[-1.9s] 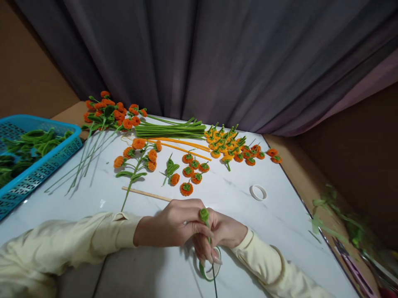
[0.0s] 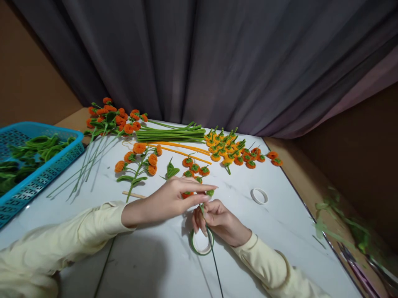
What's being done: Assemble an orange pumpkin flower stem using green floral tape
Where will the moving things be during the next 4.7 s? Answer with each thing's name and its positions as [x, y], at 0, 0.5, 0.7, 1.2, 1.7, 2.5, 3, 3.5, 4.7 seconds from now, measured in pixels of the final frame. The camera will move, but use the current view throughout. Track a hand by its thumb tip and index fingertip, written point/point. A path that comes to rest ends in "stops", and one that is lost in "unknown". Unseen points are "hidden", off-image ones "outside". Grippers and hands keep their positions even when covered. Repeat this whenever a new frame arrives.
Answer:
green wire stem with bud: [205, 223] [208, 231] [208, 233] [208, 236] [206, 223] [207, 222] [207, 224] [205, 225] [205, 226]
left hand: [208, 197]/[218, 191] [212, 207]/[223, 204] [210, 206]/[222, 192] [202, 214]/[225, 203] [145, 139]/[145, 138] [156, 146]/[155, 142] [202, 207]/[204, 207] [204, 207]/[200, 209] [201, 209]/[202, 203]
right hand: [204, 215]/[204, 230] [204, 218]/[202, 233] [204, 219]/[200, 231] [204, 220]/[201, 231] [203, 216]/[203, 231] [205, 215]/[203, 228] [205, 215]/[203, 228] [203, 215]/[199, 227] [201, 213]/[199, 221]

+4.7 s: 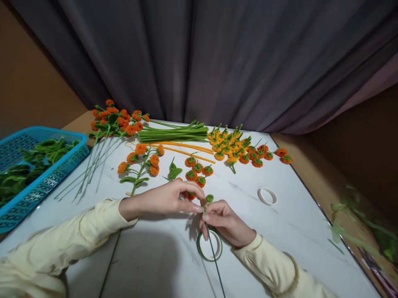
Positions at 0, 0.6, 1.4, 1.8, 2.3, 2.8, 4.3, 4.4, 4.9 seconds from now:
green floral tape roll: [210, 245] [213, 236] [215, 236] [214, 245] [214, 245] [214, 244] stops
left hand: [203, 211]/[205, 205] [208, 198]/[191, 214] [208, 202]/[192, 225] [207, 203]/[190, 224] [208, 204]/[187, 222] [208, 205]/[190, 224] [211, 211]/[200, 229] [212, 213]/[202, 230] [211, 211]/[202, 218]
right hand: [203, 215]/[202, 224] [199, 207]/[199, 215] [206, 214]/[208, 224] [207, 217]/[204, 223] [208, 216]/[202, 220] [208, 214]/[203, 219] [199, 194]/[213, 210] [199, 195]/[212, 210] [204, 204]/[208, 209]

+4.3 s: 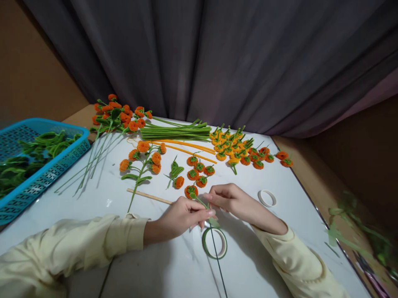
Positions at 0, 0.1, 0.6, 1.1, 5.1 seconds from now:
green wire stem with bud: [211, 228] [211, 227] [209, 228] [210, 231] [205, 215]
left hand: [214, 212]/[202, 229] [215, 213]/[203, 229] [214, 211]/[204, 218] [213, 210]/[202, 217] [212, 223]/[205, 228]
right hand: [203, 194]/[216, 210] [203, 195]/[215, 210] [208, 204]/[210, 209] [208, 218]/[206, 228] unknown

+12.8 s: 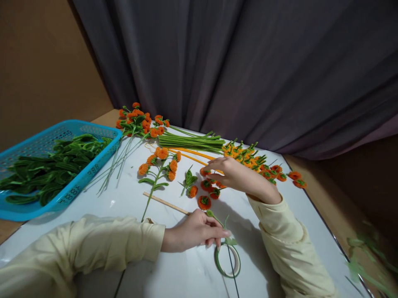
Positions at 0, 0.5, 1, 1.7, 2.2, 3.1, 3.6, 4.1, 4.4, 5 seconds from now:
green wire stem with bud: [228, 245] [232, 254] [232, 257] [230, 247] [230, 247] [229, 244] [228, 243] [230, 247] [230, 247] [231, 250]
orange pumpkin flower head: [220, 183] [220, 183] [220, 183] [220, 183] [223, 181] [246, 206] [244, 213] [248, 211] [242, 213] [235, 219]
left hand: [231, 233]/[223, 242] [231, 239]/[219, 246] [223, 237]/[216, 240] [233, 237]/[225, 246] [234, 238]/[226, 246] [231, 227]/[222, 238] [231, 224]/[220, 238] [231, 228]/[222, 238] [232, 228]/[221, 237] [232, 233]/[223, 241]

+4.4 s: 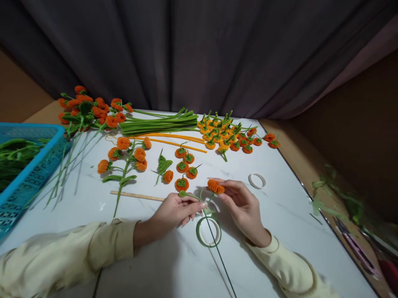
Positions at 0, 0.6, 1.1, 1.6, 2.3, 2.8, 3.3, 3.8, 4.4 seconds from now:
green wire stem with bud: [208, 221] [209, 224] [209, 227] [208, 226] [209, 232] [210, 230] [209, 231] [209, 233] [210, 242]
green floral tape roll: [208, 231] [208, 231] [208, 231] [208, 231] [211, 243] stops
orange pumpkin flower head: [216, 186] [209, 194] [202, 196] [197, 194] [198, 197] [197, 195] [196, 195] [195, 198] hidden
left hand: [207, 204]/[200, 214] [208, 208]/[201, 217] [209, 212]/[198, 220] [208, 210]/[199, 217] [210, 213]/[195, 221] [208, 211]/[200, 220] [207, 198]/[204, 199] [207, 212]/[207, 194] [199, 213]/[196, 222]
right hand: [221, 193]/[220, 186] [219, 199]/[213, 192] [214, 201]/[205, 195] [210, 214]/[209, 212] [204, 220]/[204, 234] [205, 219]/[208, 232] [202, 225]/[205, 237] [202, 226]/[205, 236] [200, 234]/[203, 243]

